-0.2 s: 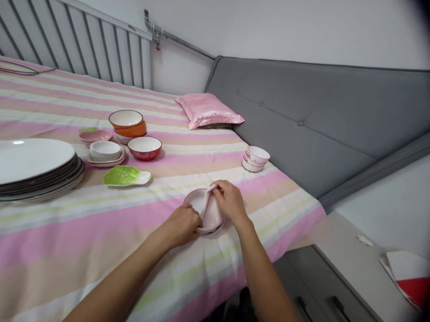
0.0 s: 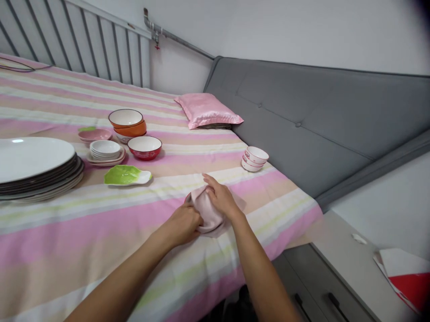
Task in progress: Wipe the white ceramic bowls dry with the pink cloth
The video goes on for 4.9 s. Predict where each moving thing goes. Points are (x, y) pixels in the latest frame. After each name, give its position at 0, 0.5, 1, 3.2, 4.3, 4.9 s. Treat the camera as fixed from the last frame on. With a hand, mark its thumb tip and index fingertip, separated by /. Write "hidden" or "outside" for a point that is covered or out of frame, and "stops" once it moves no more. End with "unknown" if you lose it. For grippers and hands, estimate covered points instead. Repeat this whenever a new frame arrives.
white ceramic bowl with red rim and pattern: (203, 211) (206, 208) (204, 208) (198, 215) (200, 205) (198, 201)
pink cloth: (210, 211) (213, 203) (213, 205) (199, 216) (199, 205) (199, 199)
left hand: (195, 228)/(195, 235) (209, 234)/(204, 227) (210, 234)/(204, 228) (181, 219)/(185, 216) (199, 214)/(185, 214) (203, 208)/(194, 206)
right hand: (211, 189)/(205, 174) (219, 210)/(224, 195) (221, 205)/(224, 194) (206, 233)/(212, 224) (201, 213)/(215, 187) (209, 204)/(206, 201)

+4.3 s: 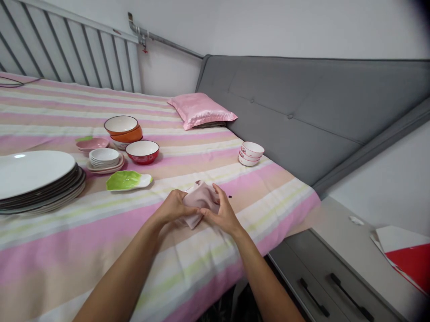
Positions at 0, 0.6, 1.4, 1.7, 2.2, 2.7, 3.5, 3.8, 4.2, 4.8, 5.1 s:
white ceramic bowl with red rim and pattern: (201, 202) (199, 198) (198, 197) (199, 197) (206, 200) (217, 211) (208, 201) (210, 201) (204, 192) (200, 197) (198, 205)
pink cloth: (200, 202) (199, 196) (198, 196) (199, 196) (204, 191) (217, 216) (212, 205) (214, 207) (204, 200) (209, 208) (204, 204)
left hand: (200, 210)/(188, 212) (204, 204)/(195, 203) (200, 201)/(194, 199) (202, 203)/(195, 202) (216, 218)/(214, 221) (219, 230)/(213, 226) (206, 221)/(207, 228) (210, 219)/(208, 226) (206, 212)/(207, 219) (207, 202)/(198, 181) (205, 217)/(198, 182)
right hand: (203, 209)/(214, 184) (209, 200)/(206, 198) (207, 208)/(203, 209) (207, 212)/(205, 214) (203, 196)/(210, 175) (222, 177)/(213, 180) (220, 198)/(216, 190) (220, 200)/(217, 193) (212, 201)/(210, 198) (221, 202)/(210, 184) (213, 208)/(199, 190)

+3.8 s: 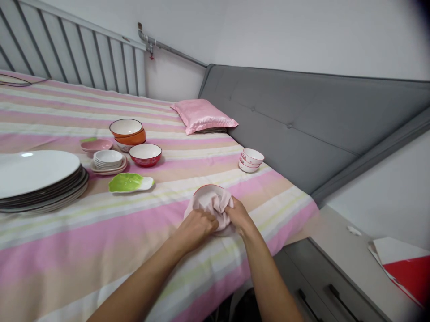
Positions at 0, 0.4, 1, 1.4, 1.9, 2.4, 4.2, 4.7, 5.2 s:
white ceramic bowl with red rim and pattern: (212, 206) (206, 197) (203, 202) (200, 209) (203, 211) (206, 208) (184, 192) (189, 163) (186, 169)
pink cloth: (216, 212) (206, 205) (210, 213) (205, 208) (208, 220) (211, 221) (209, 216) (215, 207) (212, 186)
left hand: (211, 224)/(209, 231) (207, 217)/(208, 223) (210, 207)/(201, 186) (207, 221)/(200, 187) (207, 206)/(203, 195) (206, 201)/(201, 190) (170, 186)/(170, 188) (179, 157)/(177, 161) (176, 162)/(176, 165)
right hand: (221, 205)/(219, 198) (213, 206)/(211, 203) (222, 207)/(212, 189) (214, 213)/(201, 194) (209, 209)/(208, 206) (212, 208)/(209, 204) (220, 199)/(219, 199) (227, 192)/(220, 197) unknown

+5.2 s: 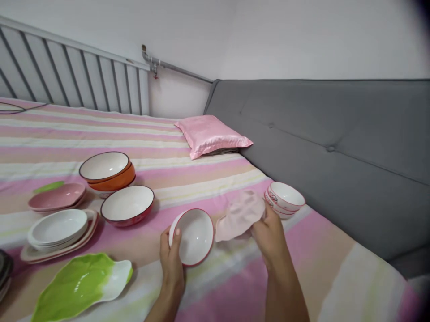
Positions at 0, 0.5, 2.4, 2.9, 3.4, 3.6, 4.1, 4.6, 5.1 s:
pink cloth: (241, 282) (232, 236) (239, 237) (237, 246) (240, 244) (241, 243) (238, 235) (265, 226) (232, 232)

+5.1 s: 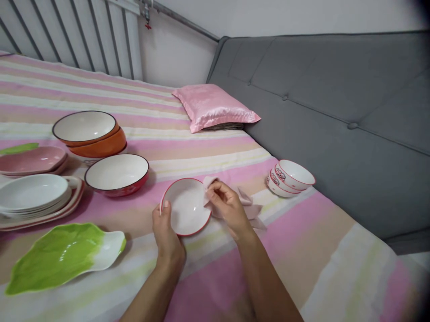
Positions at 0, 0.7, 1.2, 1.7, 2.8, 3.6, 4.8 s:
white ceramic bowl with red rim and pattern: (186, 207) (194, 212) (198, 215) (195, 213) (207, 224) (208, 224) (193, 198)
pink cloth: (236, 206) (239, 211) (238, 210) (224, 203) (214, 204) (212, 197) (212, 208)
left hand: (166, 201)/(169, 197) (183, 204)/(180, 200) (183, 204)/(184, 199) unknown
right hand: (209, 191)/(209, 193) (210, 199)/(211, 196) (209, 193)/(210, 187) (212, 199)/(206, 183) (224, 212)/(204, 200) (216, 205)/(206, 200) (213, 204)/(209, 182)

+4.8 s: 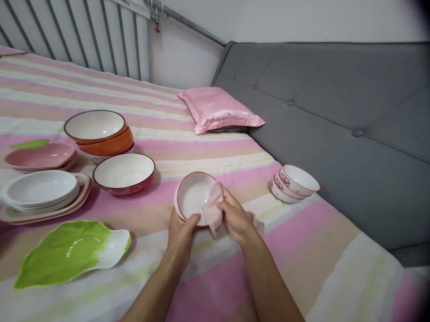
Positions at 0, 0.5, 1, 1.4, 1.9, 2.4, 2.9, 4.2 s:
white ceramic bowl with red rim and pattern: (198, 199) (204, 203) (213, 213) (217, 228) (219, 205) (207, 207) (208, 218) (214, 234)
pink cloth: (216, 210) (222, 214) (229, 210) (229, 211) (233, 211) (227, 216) (227, 218) (215, 199)
left hand: (199, 213)/(194, 200) (202, 218)/(192, 197) (210, 223)/(204, 198) (208, 218)/(215, 214) (202, 214)/(200, 192) (206, 208)/(192, 189) (199, 207)/(200, 196) (210, 218)/(212, 204)
right hand: (218, 206)/(214, 184) (208, 204)/(211, 206) (220, 202)/(217, 193) (228, 210)/(217, 201) (221, 202)/(223, 200) (212, 204)/(215, 201) (216, 206)/(215, 197) (225, 211)/(214, 206)

